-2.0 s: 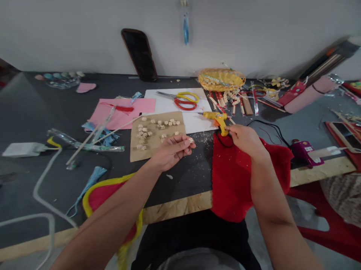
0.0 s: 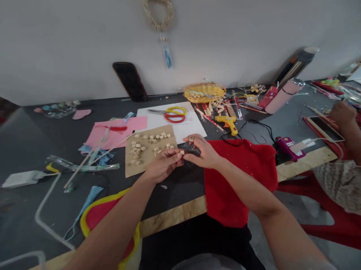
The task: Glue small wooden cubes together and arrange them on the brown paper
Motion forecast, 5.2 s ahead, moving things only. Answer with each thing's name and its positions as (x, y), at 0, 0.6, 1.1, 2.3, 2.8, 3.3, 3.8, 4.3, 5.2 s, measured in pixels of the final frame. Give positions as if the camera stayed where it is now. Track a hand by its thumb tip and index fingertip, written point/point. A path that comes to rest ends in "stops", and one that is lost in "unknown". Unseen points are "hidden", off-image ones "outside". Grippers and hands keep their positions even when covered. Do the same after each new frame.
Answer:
right hand: (186, 155)/(185, 140) (186, 153)/(184, 151) (185, 155)/(183, 152) stops

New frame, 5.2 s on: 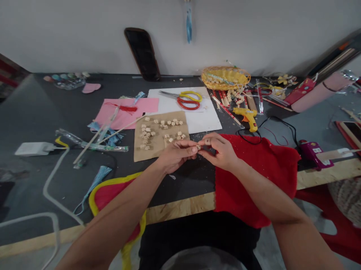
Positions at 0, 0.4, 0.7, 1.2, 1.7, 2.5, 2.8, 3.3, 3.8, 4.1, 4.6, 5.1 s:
small glued wooden cube piece: (199, 148) (199, 148) (200, 147) (198, 145) (198, 146) (199, 146) (202, 144) (208, 138) (212, 134) (200, 146) (193, 136) (193, 136)
left hand: (198, 149)/(199, 147) (200, 150)/(200, 148) (199, 149)/(200, 147) (200, 148)/(199, 147) (200, 150)/(199, 148) (199, 147)/(198, 148) (198, 147)/(198, 145) (199, 145)/(197, 150) (198, 145)/(198, 142) (202, 148)/(201, 144) (194, 139)/(194, 138) (195, 139)/(194, 139)
right hand: (200, 151)/(198, 146) (200, 149)/(199, 148) (200, 149)/(197, 145) (202, 148)/(198, 146) (202, 148)/(198, 148) (204, 148)/(198, 140) (202, 148)/(201, 143) (208, 140)/(209, 136) (213, 135)/(213, 131) (201, 148)/(198, 145) (221, 125)/(216, 123) (208, 130)/(208, 132)

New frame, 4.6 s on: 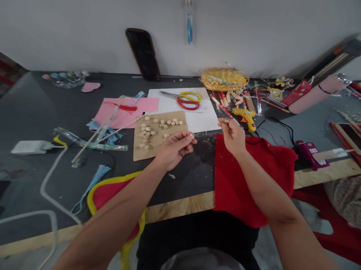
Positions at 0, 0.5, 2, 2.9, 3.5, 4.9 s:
small glued wooden cube piece: (193, 136) (193, 136) (160, 152) (146, 148) hidden hidden
left hand: (194, 138)/(193, 138) (195, 139)/(194, 138) (160, 155)/(164, 150) (145, 152)/(150, 148) (150, 146)/(157, 141) (140, 157)/(144, 150)
right hand: (221, 125)/(216, 123) (208, 130)/(207, 132) (210, 137)/(211, 141) (227, 103)/(228, 105) (184, 128)/(186, 128) (213, 124)/(214, 124)

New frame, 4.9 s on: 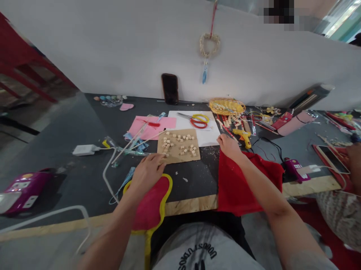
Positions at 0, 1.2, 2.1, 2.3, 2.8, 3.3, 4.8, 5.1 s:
left hand: (163, 162)/(165, 157) (169, 149)/(171, 143) (199, 149)/(199, 153) (188, 143)/(188, 147) (194, 150)/(194, 153) (196, 149)/(197, 151) (158, 136)/(157, 143) (168, 138)/(165, 142)
right hand: (218, 140)/(218, 140) (218, 143)/(216, 140) (206, 146)/(201, 147) (211, 140)/(203, 145) (204, 148)/(198, 152) (220, 136)/(207, 137) (199, 154)/(200, 155) (199, 155)/(200, 156)

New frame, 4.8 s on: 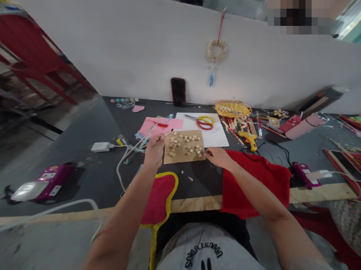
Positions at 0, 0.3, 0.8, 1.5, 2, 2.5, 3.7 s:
brown paper sheet with wooden cubes: (184, 146) (184, 146) (185, 146) (196, 152) stops
left hand: (167, 135)/(166, 141) (176, 138)/(173, 141) (172, 137)/(171, 142) (184, 145)/(182, 148) (187, 141)/(185, 143) (187, 129)/(186, 132) (209, 129)/(209, 129)
right hand: (205, 155)/(206, 156) (204, 155)/(205, 157) (206, 154)/(206, 155) (216, 160)/(215, 162) (217, 142)/(213, 138) (215, 133)/(214, 135) (206, 125)/(206, 128)

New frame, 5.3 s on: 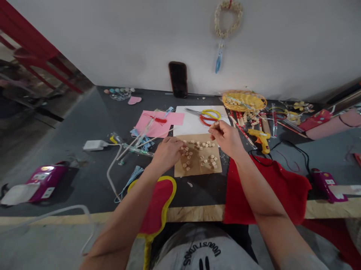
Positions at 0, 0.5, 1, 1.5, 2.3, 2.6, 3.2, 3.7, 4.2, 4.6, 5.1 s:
short strip of joined wooden cubes: hidden hidden (191, 140) (177, 135) (179, 137) (180, 138) (183, 138) (183, 140) (182, 143) (186, 144) (182, 140)
left hand: (181, 149)/(185, 148) (186, 142)/(186, 143) (193, 135)/(192, 132) (186, 133)/(187, 131) (189, 148)/(189, 150) (192, 137)/(192, 139) (192, 138)/(196, 132) (194, 153)/(194, 153) (193, 141)/(194, 139) (196, 142)/(196, 139) (189, 139)/(190, 134)
right hand: (210, 129)/(211, 131) (211, 130)/(206, 125) (194, 140)/(191, 131) (205, 130)/(207, 135) (219, 124)/(217, 128) (205, 131)/(205, 133) (207, 129)/(207, 132) (213, 127)/(212, 128) (203, 136)/(202, 135) (197, 139)/(196, 138) (224, 117)/(223, 122)

